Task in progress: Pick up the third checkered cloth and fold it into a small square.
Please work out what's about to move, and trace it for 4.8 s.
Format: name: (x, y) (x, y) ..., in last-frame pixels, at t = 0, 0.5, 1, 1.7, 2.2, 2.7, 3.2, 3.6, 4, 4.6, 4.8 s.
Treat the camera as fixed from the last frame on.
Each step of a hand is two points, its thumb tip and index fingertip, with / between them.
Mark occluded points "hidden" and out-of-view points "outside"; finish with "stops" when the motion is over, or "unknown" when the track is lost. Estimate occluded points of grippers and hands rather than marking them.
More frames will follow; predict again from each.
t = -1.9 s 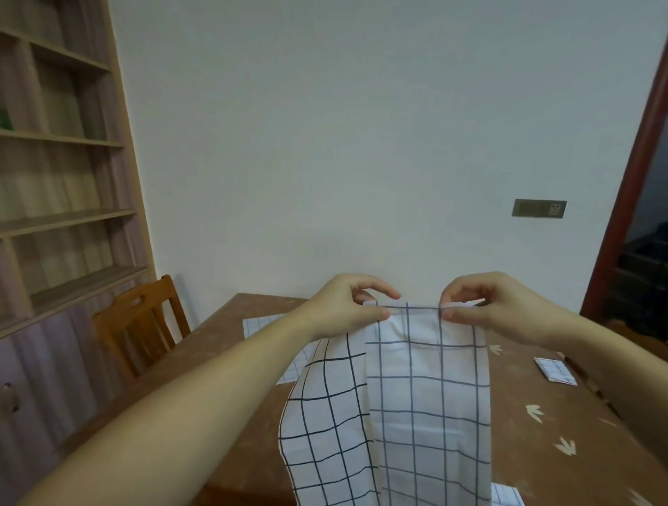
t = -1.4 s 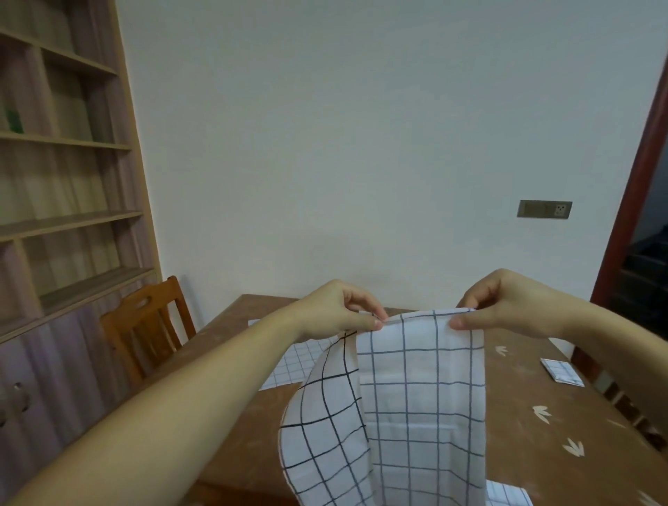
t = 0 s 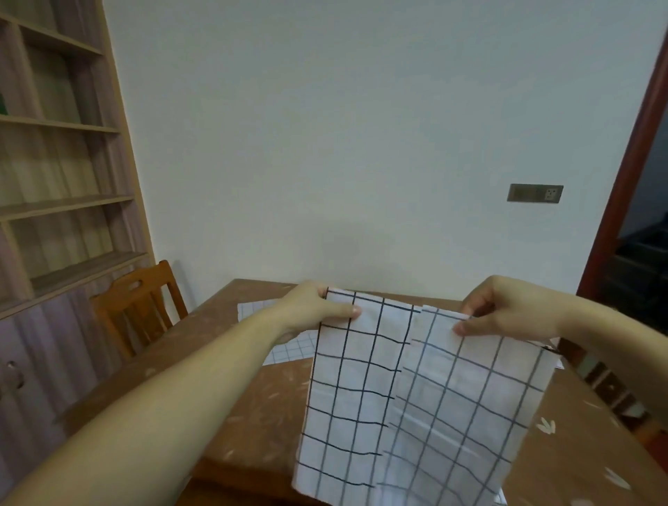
white checkered cloth: (412, 407) (443, 391) (472, 403) (485, 397) (479, 400) (398, 365) (413, 377) (411, 387) (432, 380) (428, 376) (429, 375)
left hand: (359, 313)/(357, 313) (420, 288)/(424, 303) (438, 276)/(442, 297) (440, 283)/(458, 300) (469, 296)/(451, 319) (391, 269)/(405, 282) (377, 268)/(385, 281) (388, 278)/(391, 284) (388, 276)/(392, 286) (386, 277)/(393, 282) (386, 272)/(392, 277)
right hand: (449, 330)/(474, 339) (453, 319)/(451, 331) (467, 312)/(480, 331) (475, 318)/(477, 331) (473, 295)/(484, 319) (519, 359)/(486, 326) (494, 305)/(498, 332) (515, 323)/(508, 344) (523, 331)/(538, 349) (516, 325)/(524, 341) (517, 328)/(536, 348)

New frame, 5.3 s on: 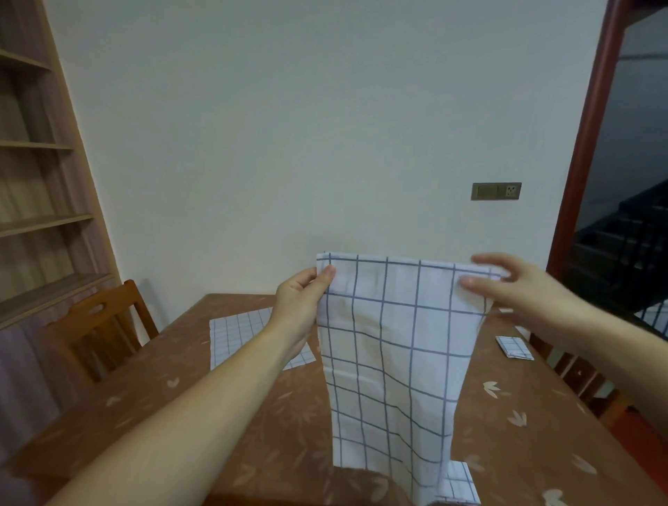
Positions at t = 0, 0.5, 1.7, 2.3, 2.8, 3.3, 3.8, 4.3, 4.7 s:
white checkered cloth: (397, 365) (415, 361) (401, 367) (436, 389) (402, 371) (391, 367) (375, 374) (372, 368) (378, 380)
left hand: (333, 269)/(344, 276) (338, 275)/(341, 278) (340, 271)/(333, 279) (435, 296)/(415, 302) (372, 267)/(370, 277) (379, 275)/(349, 284) (385, 284)/(376, 289) (367, 282)/(374, 288) (370, 288)/(375, 296)
right hand: (460, 287)/(462, 273) (473, 259)/(465, 276) (476, 276)/(470, 294) (437, 280)/(444, 293) (438, 362)/(459, 378) (425, 365)/(459, 372) (408, 382)/(411, 373) (407, 373)/(403, 338) (404, 380)/(395, 340)

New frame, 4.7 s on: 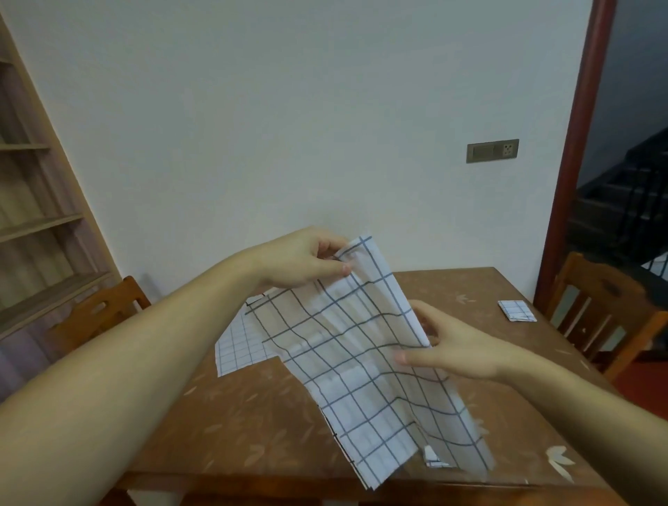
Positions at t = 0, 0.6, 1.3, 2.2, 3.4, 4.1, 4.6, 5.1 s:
white checkered cloth: (365, 360) (393, 389) (398, 333) (391, 367) (410, 349) (395, 332) (424, 353) (402, 332)
left hand: (351, 266)/(357, 274) (338, 310)/(319, 300) (333, 275)/(331, 273) (327, 305)/(338, 314) (340, 312)/(342, 301) (324, 282)/(326, 289) (404, 311)/(394, 325) (366, 288)/(374, 299)
right hand: (392, 358)/(383, 318) (414, 306)/(419, 332) (451, 283)/(481, 311) (452, 329)/(436, 330) (477, 281)/(473, 278) (474, 266)/(471, 273) (411, 263)/(408, 259) (469, 266)/(462, 288)

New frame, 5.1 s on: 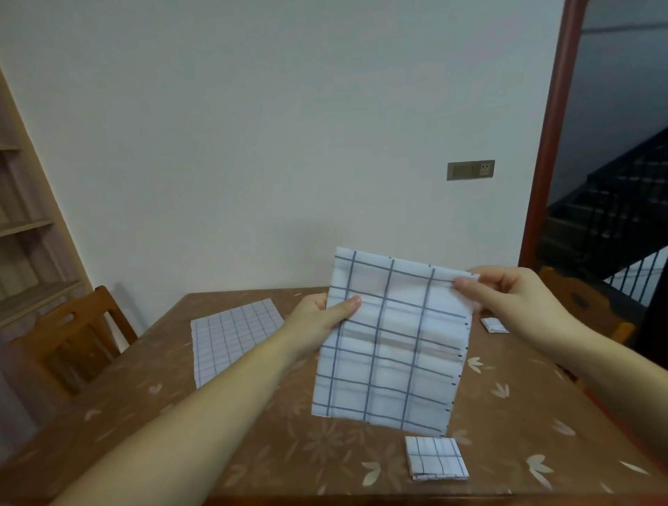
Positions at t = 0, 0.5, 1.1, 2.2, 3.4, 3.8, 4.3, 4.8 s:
white checkered cloth: (395, 342) (412, 356) (419, 357) (410, 409) (406, 341) (410, 347) (415, 345) (428, 386)
left hand: (358, 298)/(366, 310) (368, 319)/(372, 322) (362, 359)/(369, 338) (403, 348)/(406, 355) (386, 341)/(391, 333) (370, 322)/(386, 317) (387, 329)/(396, 346) (406, 348)/(408, 363)
right hand: (459, 278)/(452, 300) (449, 284)/(437, 297) (454, 346)/(434, 341) (414, 354)/(401, 340) (436, 345)/(415, 340) (444, 333)/(428, 341) (441, 330)/(423, 313) (437, 351)/(436, 380)

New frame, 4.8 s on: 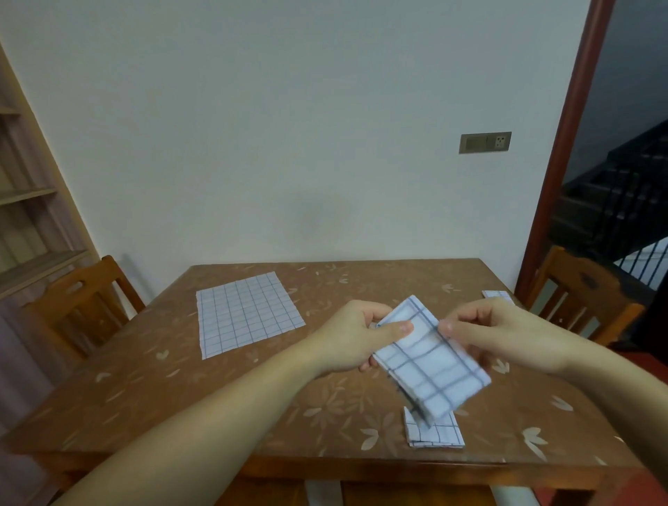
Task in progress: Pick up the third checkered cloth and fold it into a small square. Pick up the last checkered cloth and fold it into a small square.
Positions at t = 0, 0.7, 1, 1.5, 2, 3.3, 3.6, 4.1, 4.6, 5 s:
white checkered cloth: (430, 358) (418, 315) (410, 346) (299, 381) (225, 409) (226, 417) stops
left hand: (409, 320)/(410, 335) (416, 337)/(419, 334) (392, 337)/(392, 336) (269, 383)/(277, 389) (199, 427)/(202, 420) (85, 362)/(94, 346) outside outside (23, 334)/(44, 320) (96, 309)/(115, 299)
right hand: (442, 323)/(439, 352) (429, 324)/(424, 337) (433, 362)/(434, 378) (319, 395)/(321, 364) (243, 405)/(239, 400) (180, 350)/(191, 332) (76, 373)/(107, 343) outside/(34, 358) (60, 348)/(100, 327) (113, 338)/(146, 325)

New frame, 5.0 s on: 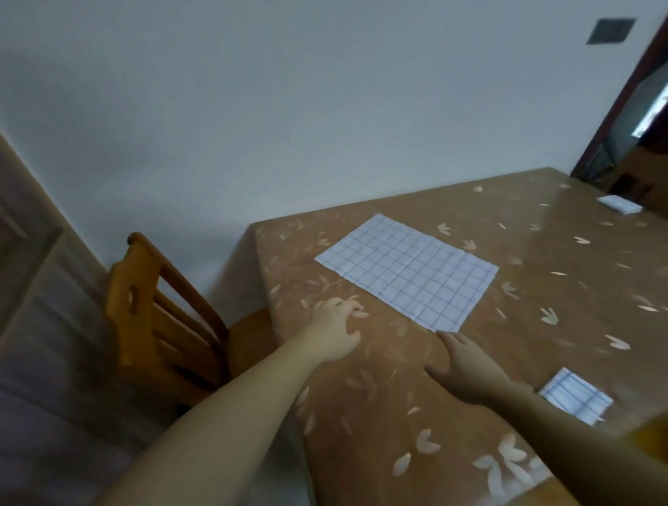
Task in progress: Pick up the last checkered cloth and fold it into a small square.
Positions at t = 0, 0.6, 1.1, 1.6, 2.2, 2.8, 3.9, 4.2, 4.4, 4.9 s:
white checkered cloth: (409, 269) (409, 269) (409, 269) (409, 269) (413, 269) (393, 274) (422, 389) (453, 380) (463, 364) (515, 353)
left hand: (361, 327)/(362, 302) (392, 299)/(371, 275) (403, 292)/(379, 271) (396, 284)/(387, 275) (385, 293)/(386, 275) (396, 228)/(397, 222) (468, 244)/(454, 246) (422, 184)/(411, 184) (403, 199)/(386, 198) (572, 285)/(529, 215)
right hand: (420, 361)/(435, 325) (421, 314)/(436, 298) (410, 298)/(424, 284) (404, 294)/(421, 281) (396, 285)/(404, 287) (423, 246)/(424, 222) (496, 290)/(486, 317) (599, 347)/(623, 380) (654, 327)/(650, 346) (634, 283)/(612, 286)

